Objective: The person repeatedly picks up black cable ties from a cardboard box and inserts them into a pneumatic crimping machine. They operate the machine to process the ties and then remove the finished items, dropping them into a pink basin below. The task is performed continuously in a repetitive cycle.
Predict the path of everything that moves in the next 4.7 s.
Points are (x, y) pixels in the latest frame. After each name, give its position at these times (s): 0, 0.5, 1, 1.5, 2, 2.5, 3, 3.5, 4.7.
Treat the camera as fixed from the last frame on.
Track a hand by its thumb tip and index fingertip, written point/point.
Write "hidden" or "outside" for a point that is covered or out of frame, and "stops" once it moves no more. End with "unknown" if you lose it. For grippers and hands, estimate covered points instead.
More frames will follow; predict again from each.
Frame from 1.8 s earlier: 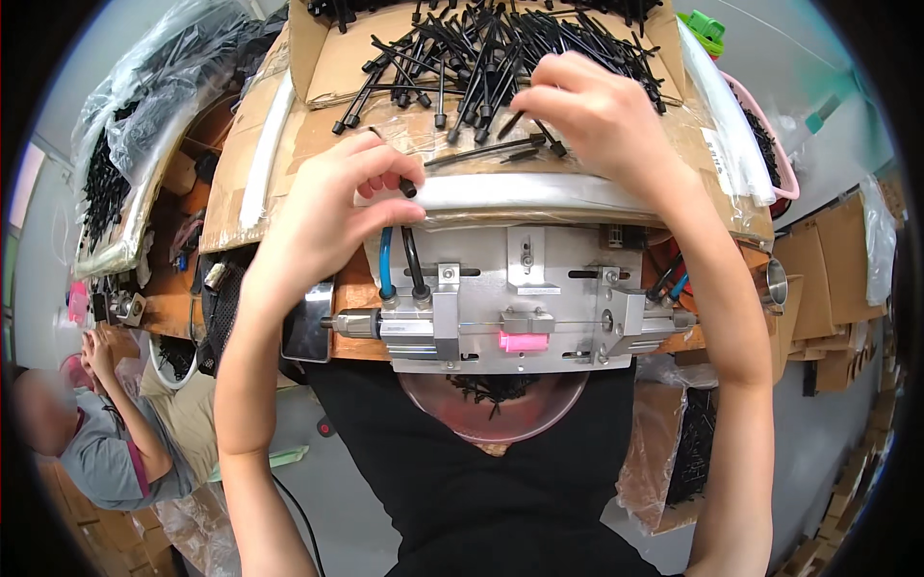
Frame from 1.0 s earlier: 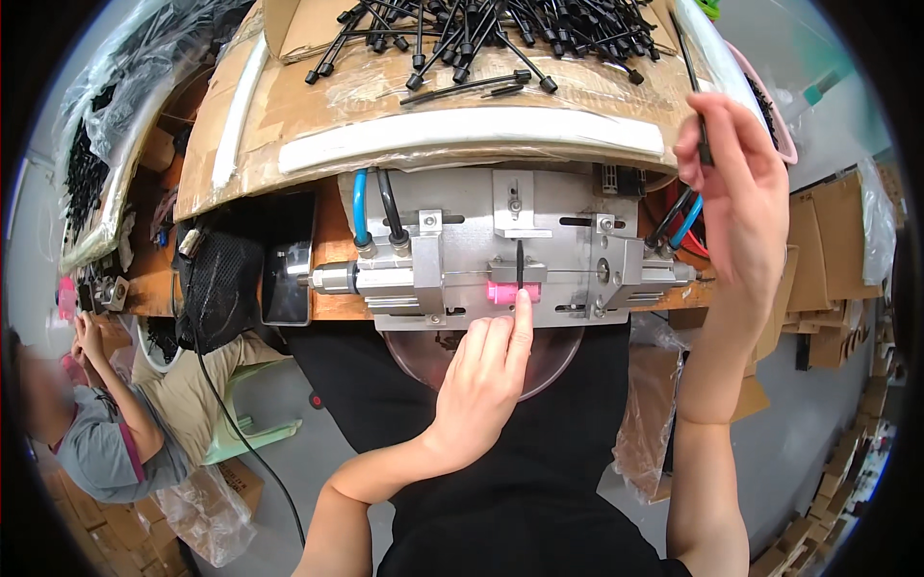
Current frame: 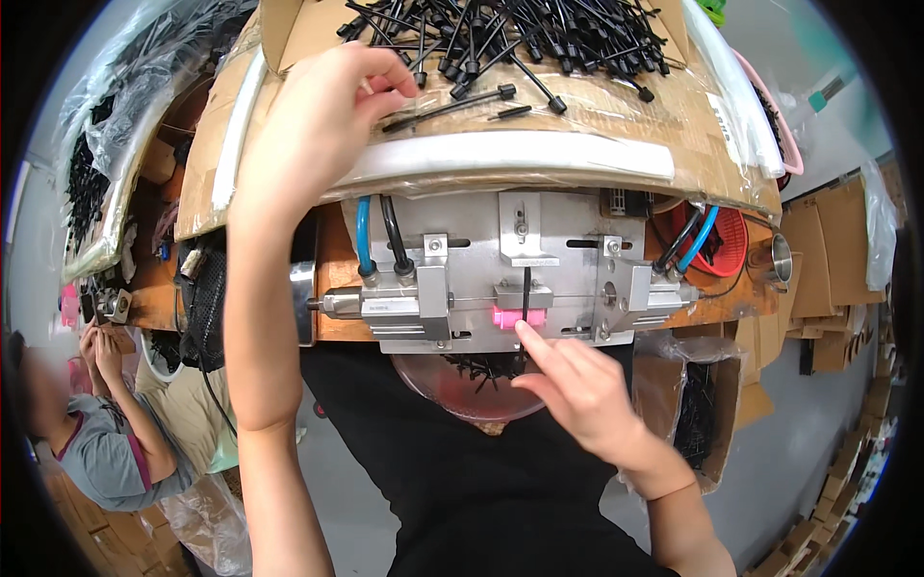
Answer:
black cable tie: (420, 58) (447, 278) (457, 109) (455, 149) (677, 179) (602, 194) (694, 225) (670, 66) hidden
black cable tie: hidden hidden hidden hidden hidden (466, 95) (466, 95) (439, 105) (527, 316)
left hand: (393, 101)/(399, 84) (442, 336)/(444, 253) (430, 173)/(421, 81) (414, 200)/(390, 112) (458, 154)/(455, 91) (526, 243)/(525, 225) (572, 272)/(587, 217) (375, 108)/(392, 83) (527, 375)/(515, 308)
right hand: (525, 374)/(523, 317) outside (582, 98)/(557, 78) (511, 114)/(515, 106) (662, 205)/(660, 190) (582, 211)/(578, 194) (689, 220)/(690, 230) (675, 77)/(677, 73) (555, 372)/(585, 318)

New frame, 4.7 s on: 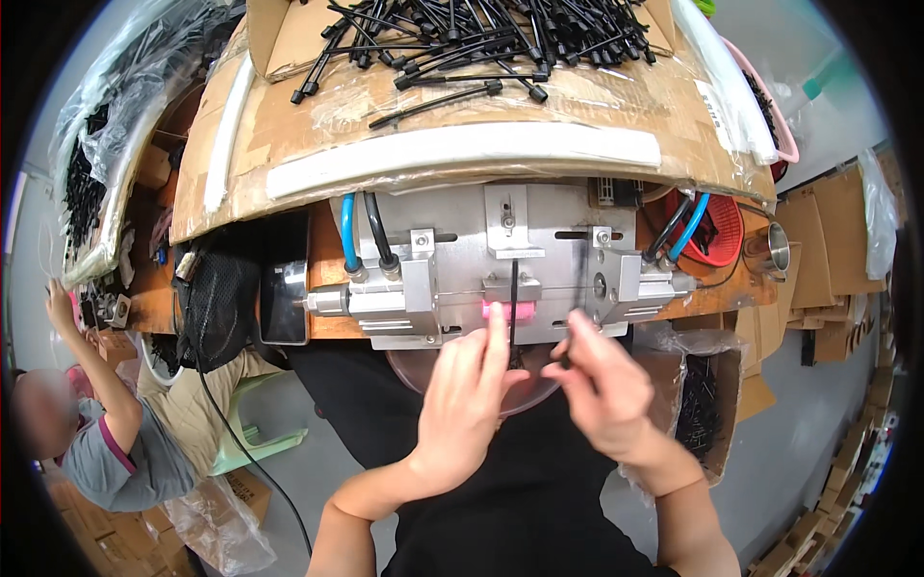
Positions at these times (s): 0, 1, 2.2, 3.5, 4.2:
black cable tie: (436, 104) (424, 128) (511, 318) hidden hidden
black cable tie: hidden (508, 66) (518, 313) hidden hidden
black cable tie: hidden (478, 87) (462, 82) (514, 295) hidden
black cable tie: hidden hidden hidden (580, 31) (512, 308)
left hand: (518, 370)/(501, 302) (439, 142)/(422, 115) (385, 80)/(392, 63) (511, 360)/(517, 302) (370, 131)/(384, 113)
right hand: (545, 366)/(572, 311) (554, 55)/(565, 52) (513, 368)/(522, 319) (568, 4)/(570, 5) (515, 359)/(512, 306)

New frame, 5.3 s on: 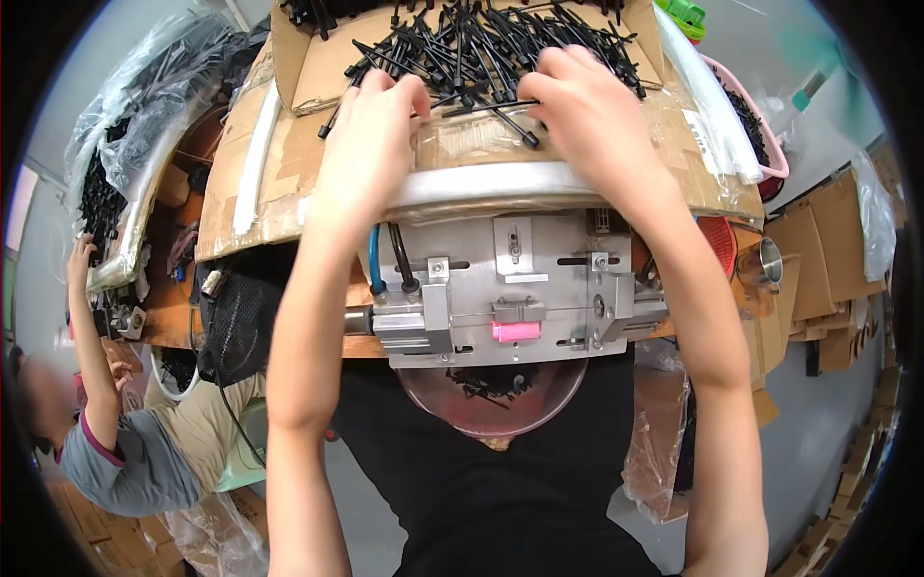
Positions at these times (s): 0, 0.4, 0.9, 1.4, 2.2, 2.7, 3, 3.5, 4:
black cable tie: (437, 102) (392, 150) (520, 317) hidden hidden hidden hidden hidden hidden
black cable tie: (494, 107) (525, 44) (670, 81) (537, 340) hidden hidden hidden hidden hidden
black cable tie: hidden (454, 98) (454, 98) (454, 98) (520, 317) (521, 344) hidden hidden hidden
black cable tie: hidden hidden (536, 114) (536, 114) (518, 97) (532, 332) (519, 327) hidden hidden
black cable tie: (508, 123) (508, 123) (508, 123) (508, 123) (508, 123) (516, 143) (514, 163) (522, 316) (517, 317)
black cable tie: hidden hidden (569, 117) (569, 117) (569, 117) (569, 117) (569, 117) (625, 152) (687, 203)
left hand: (409, 117)/(413, 106) (369, 213)/(390, 164) (504, 386)/(521, 331) (460, 162)/(471, 117) (504, 393)/(521, 331) (520, 157)/(512, 121) (517, 175)/(513, 154) (503, 391)/(522, 333) (499, 389)/(520, 330)
right hand: (534, 107)/(537, 96) (528, 65)/(516, 56) (677, 68)/(660, 55) (520, 389)/(533, 344) (530, 100)/(519, 100) (535, 386)/(532, 342) (515, 381)/(516, 332) (630, 140)/(623, 122) (698, 261)/(696, 232)

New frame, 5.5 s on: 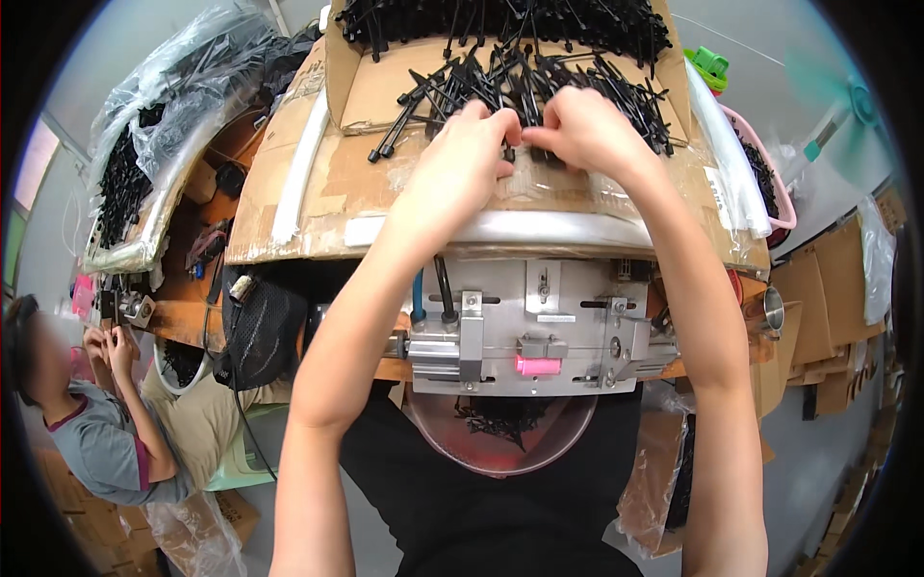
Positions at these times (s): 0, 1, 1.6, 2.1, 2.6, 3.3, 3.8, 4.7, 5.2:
black cable tie: (507, 137) (541, 352) hidden hidden hidden hidden hidden hidden hidden
black cable tie: (533, 123) (714, 219) (539, 363) hidden hidden hidden hidden hidden hidden
black cable tie: hidden (523, 168) (518, 159) (520, 329) (547, 351) hidden hidden hidden hidden
black cable tie: hidden (555, 173) (555, 173) (517, 211) (688, 230) (542, 361) hidden hidden hidden
black cable tie: hidden (545, 165) (545, 165) (545, 165) (545, 165) (530, 179) (544, 351) hidden hidden
left hand: (501, 155)/(503, 138) (537, 416)/(546, 361) (519, 196)/(514, 172) (503, 402)/(525, 343) (522, 417)/(544, 365) (513, 231)/(523, 214) (530, 411)/(544, 359) (481, 171)/(494, 155) (502, 233)/(516, 206)
right hand: (528, 133)/(562, 141) (729, 267)/(718, 236) (530, 415)/(539, 371) (553, 196)/(551, 158) (691, 279)/(684, 235) (528, 411)/(537, 365) (580, 415)/(616, 366) (610, 160)/(595, 136) (644, 143)/(630, 133)

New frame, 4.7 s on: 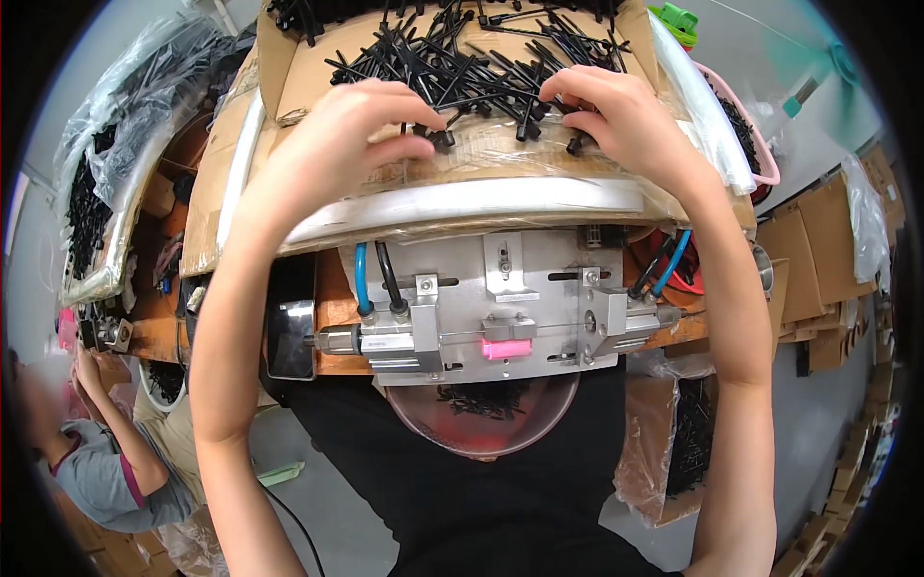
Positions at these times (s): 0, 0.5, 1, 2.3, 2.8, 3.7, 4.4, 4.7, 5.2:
black cable tie: (453, 121) (463, 134) (459, 149) (519, 341) hidden hidden hidden hidden hidden
black cable tie: hidden hidden hidden (542, 347) (509, 345) hidden hidden hidden hidden
black cable tie: hidden hidden hidden (437, 137) (415, 174) (518, 346) hidden hidden hidden
black cable tie: hidden hidden hidden hidden (536, 131) (544, 345) hidden hidden hidden
black cable tie: hidden hidden hidden hidden (416, 126) (416, 126) (508, 334) (514, 332) hidden
black cable tie: hidden hidden hidden hidden hidden hidden (505, 110) (652, 120) (514, 343)
left hand: (419, 142)/(432, 122) (446, 207)/(458, 175) (428, 209)/(449, 188) (435, 228)/(448, 196) (394, 217)/(411, 188) (441, 215)/(446, 175) (505, 411)/(511, 344) (513, 394)/(519, 334) (470, 128)/(463, 112)
right hand: (569, 115)/(550, 90) (607, 94)/(590, 83) (761, 90)/(760, 70) (532, 398)/(539, 352) (547, 340)/(528, 300) (530, 402)/(542, 359) (535, 104)/(531, 84) (648, 120)/(642, 106) (513, 395)/(513, 353)

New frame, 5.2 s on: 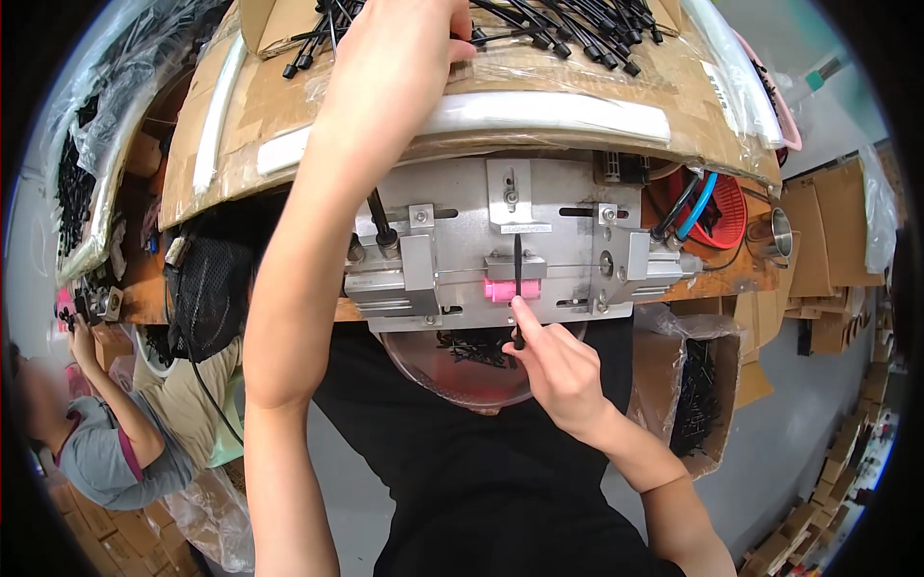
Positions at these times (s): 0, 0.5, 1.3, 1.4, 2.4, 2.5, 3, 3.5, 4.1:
black cable tie: hidden (555, 43) (792, 104) (761, 146) hidden hidden hidden hidden hidden
black cable tie: (343, 40) (343, 40) (343, 40) (343, 40) (384, 113) (474, 231) (507, 273) hidden hidden
black cable tie: hidden hidden hidden hidden (559, 36) (601, 17) (649, 176) (516, 285) hidden
black cable tie: hidden hidden (542, 69) (542, 69) (542, 69) (542, 69) (542, 69) (542, 69) outside
right hand: (516, 344)/(518, 296) (650, 123)/(655, 110) (784, 196)/(782, 151) (730, 237)/(747, 211) (594, 64)/(589, 53) (619, 21)/(609, 6) (589, 306)/(618, 266) (502, 344)/(515, 287) (586, 42)/(584, 25)

